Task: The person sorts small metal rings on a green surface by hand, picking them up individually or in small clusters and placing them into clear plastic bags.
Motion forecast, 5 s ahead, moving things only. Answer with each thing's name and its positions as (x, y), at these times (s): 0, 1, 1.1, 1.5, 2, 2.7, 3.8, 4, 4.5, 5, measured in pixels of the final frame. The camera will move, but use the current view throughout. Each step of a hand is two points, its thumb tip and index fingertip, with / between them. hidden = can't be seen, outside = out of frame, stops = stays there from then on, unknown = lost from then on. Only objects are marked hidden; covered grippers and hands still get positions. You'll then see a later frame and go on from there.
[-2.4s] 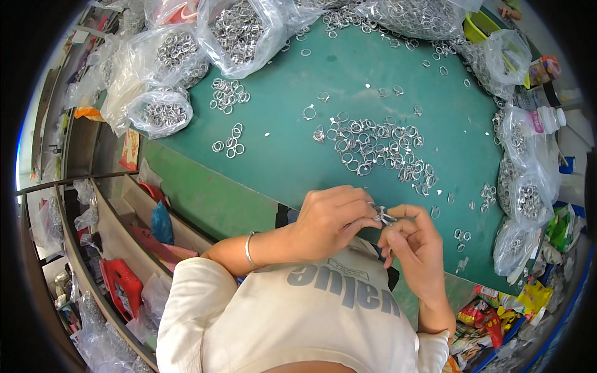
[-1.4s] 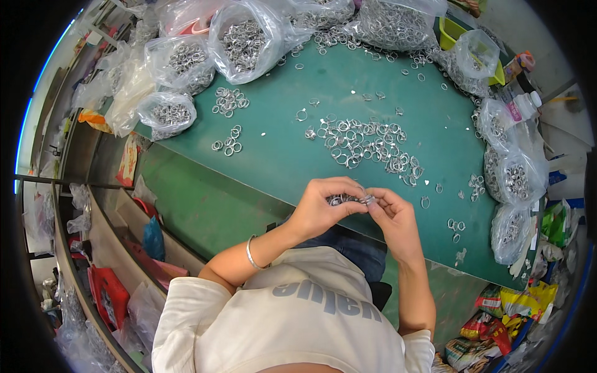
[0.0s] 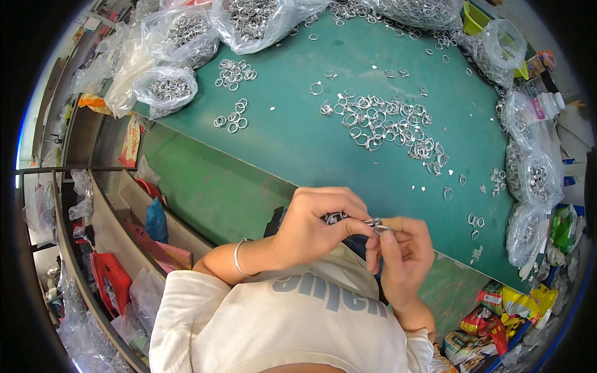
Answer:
handful of silver rings: (335, 218) (354, 195) (356, 194) (365, 172) (368, 161) (360, 168) (348, 186) (361, 145) (369, 150) (396, 190)
interlocked silver rings: (375, 224) (389, 198) (392, 190) (400, 177) (400, 170) (400, 170) hidden hidden hidden hidden
left hand: (367, 228)/(365, 221) (380, 196)/(378, 191) (386, 193)/(384, 188) (395, 178)/(391, 177) (397, 172)/(392, 171) (394, 173)/(392, 168) (378, 158)/(381, 163) (381, 143)/(377, 143) (394, 153)/(394, 158) (423, 173)/(429, 174)
right hand: (381, 236)/(382, 223) (393, 207)/(393, 206) (401, 198)/(395, 203) (407, 187)/(403, 188) (403, 182)/(402, 180) (404, 179)/(407, 177) (419, 153)/(422, 150) (415, 159)/(415, 149) (419, 163)/(425, 141) (479, 204)/(478, 202)

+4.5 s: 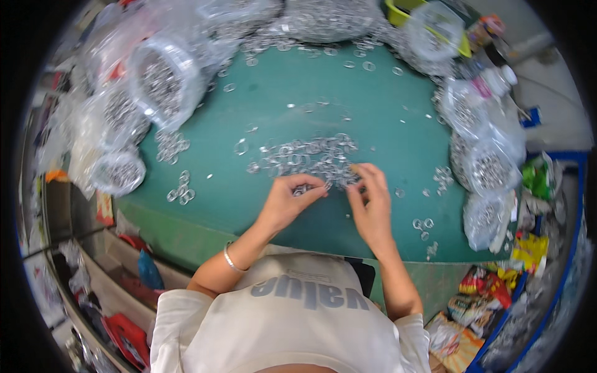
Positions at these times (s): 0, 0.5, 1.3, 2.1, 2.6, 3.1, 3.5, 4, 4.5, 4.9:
handful of silver rings: (301, 190) (333, 220) (333, 218) (302, 213) (307, 209) (313, 204) (318, 201) (336, 185) (340, 217) (329, 215)
left hand: (324, 188)/(326, 190) (357, 198)/(364, 195) (349, 195)/(355, 206) (324, 204)/(331, 203) (332, 198)/(348, 179) (338, 210)/(342, 194) (335, 180)/(345, 181) (358, 185)/(362, 187) (364, 194)/(367, 208) (344, 194)/(352, 200)
right hand: (352, 188)/(353, 167) (425, 205)/(424, 203) (431, 191)/(439, 186) (367, 199)/(379, 176) (399, 186)/(400, 174) (387, 195)/(390, 183) (369, 178)/(374, 168) (394, 174)/(394, 167) (395, 190)/(401, 181) (357, 204)/(362, 191)

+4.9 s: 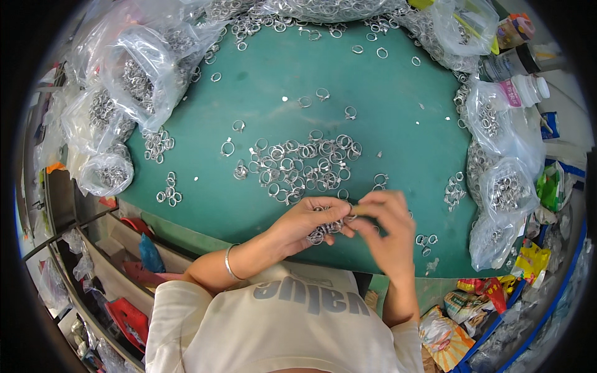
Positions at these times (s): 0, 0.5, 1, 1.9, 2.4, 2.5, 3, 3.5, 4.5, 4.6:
handful of silver rings: (324, 229) (306, 231) (306, 232) (299, 235) (297, 236) (300, 238) (301, 241) stops
left hand: (342, 208)/(351, 213) (329, 216)/(325, 232) (326, 208)/(324, 229) (316, 251)/(323, 249) (317, 232)/(326, 233) (318, 229)/(327, 233) (316, 224)/(335, 222) (311, 224)/(329, 220) (308, 227)/(321, 222) (309, 226)/(322, 222)
right hand: (356, 220)/(362, 207) (369, 181)/(371, 172) (364, 167)/(365, 151) (369, 183)/(370, 177) (380, 187)/(381, 172) (370, 185)/(371, 176) (372, 191)/(375, 181) (437, 168)/(440, 165) (380, 169)/(378, 162) (383, 170)/(380, 163)

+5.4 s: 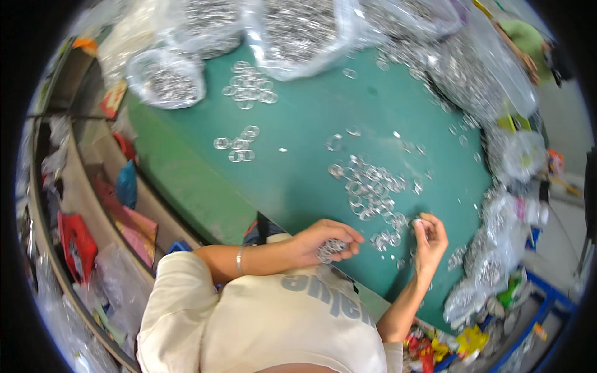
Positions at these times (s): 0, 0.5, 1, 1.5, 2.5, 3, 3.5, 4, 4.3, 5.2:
handful of silver rings: (331, 249) (333, 252) (300, 262) (310, 225) (343, 185) (359, 165) (359, 191) (361, 203) (352, 220) (399, 183)
silver ring: (417, 224) (410, 221) (265, 157) (259, 158) stops
left hand: (349, 238)/(360, 241) (349, 240)/(360, 243) (324, 254)/(326, 263) (331, 229)/(332, 236) (363, 183)/(369, 171) (376, 174)/(376, 169) (380, 195)/(378, 191) (381, 207)/(379, 204) (382, 195)/(380, 203) (409, 192)/(412, 185)
right hand: (414, 223)/(419, 216) (408, 224)/(417, 216) (277, 160)/(276, 152) (376, 220)/(381, 208) (410, 212)/(418, 198) (408, 229)/(419, 211) (393, 204)/(396, 191) (388, 219)/(398, 213) (382, 224)/(392, 219) (476, 225)/(479, 222)

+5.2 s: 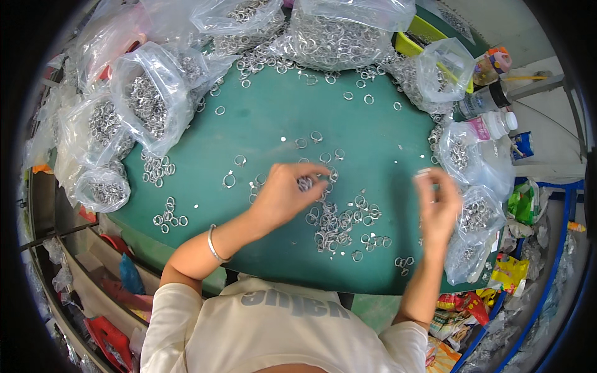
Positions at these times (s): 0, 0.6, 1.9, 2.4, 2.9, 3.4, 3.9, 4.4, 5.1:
handful of silver rings: (306, 184) (283, 167) (235, 253) (249, 228) (244, 240) (250, 245) (255, 252) (261, 259) (253, 264)
tangled clump of silver rings: (251, 220) (251, 220) (251, 220) (253, 218) (263, 231) (269, 238) (267, 253) (274, 253) (269, 253)
left hand: (320, 186)/(322, 178) (299, 176)/(288, 171) (237, 228)/(246, 229) (256, 221)/(256, 207) (264, 224)/(268, 229) (272, 242)/(267, 230) (273, 255)/(269, 250) (282, 261)/(276, 251) (275, 260)/(271, 254)
right hand: (422, 179)/(426, 174) (328, 160)/(324, 137) (372, 196)/(374, 190) (320, 217)/(316, 202) (279, 234)/(279, 219) (285, 231)/(284, 232) (285, 243)/(289, 245) (289, 242)/(290, 247) (283, 256)/(283, 238)

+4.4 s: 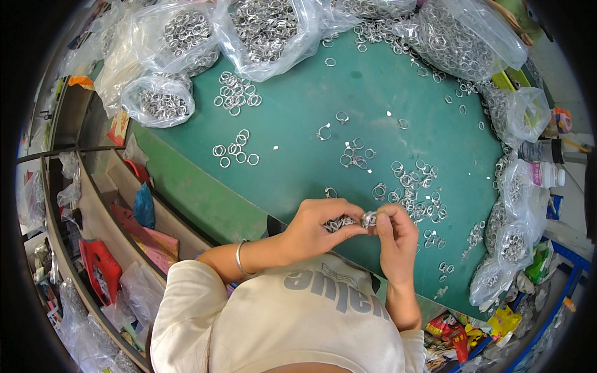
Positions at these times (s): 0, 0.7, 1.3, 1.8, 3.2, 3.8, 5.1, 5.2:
handful of silver rings: (339, 224) (331, 227) (330, 227) (329, 227) (329, 218) hidden (322, 183) (330, 179)
tangled clump of silver rings: (369, 219) (368, 218) (368, 230) (369, 217) (369, 225) (367, 239) hidden hidden
left hand: (361, 231)/(360, 219) (356, 229)/(356, 221) (355, 240)/(358, 232) (355, 226)/(356, 218) (358, 226)/(359, 219) (358, 235)/(361, 230) (329, 190)/(332, 173) (338, 180)/(340, 164)
right hand: (377, 214)/(373, 219) (365, 226)/(374, 208) (375, 227)/(371, 218) (370, 220)/(372, 207) (361, 231)/(376, 221) (372, 241)/(376, 233) (381, 191)/(386, 179) (374, 167)/(376, 155)

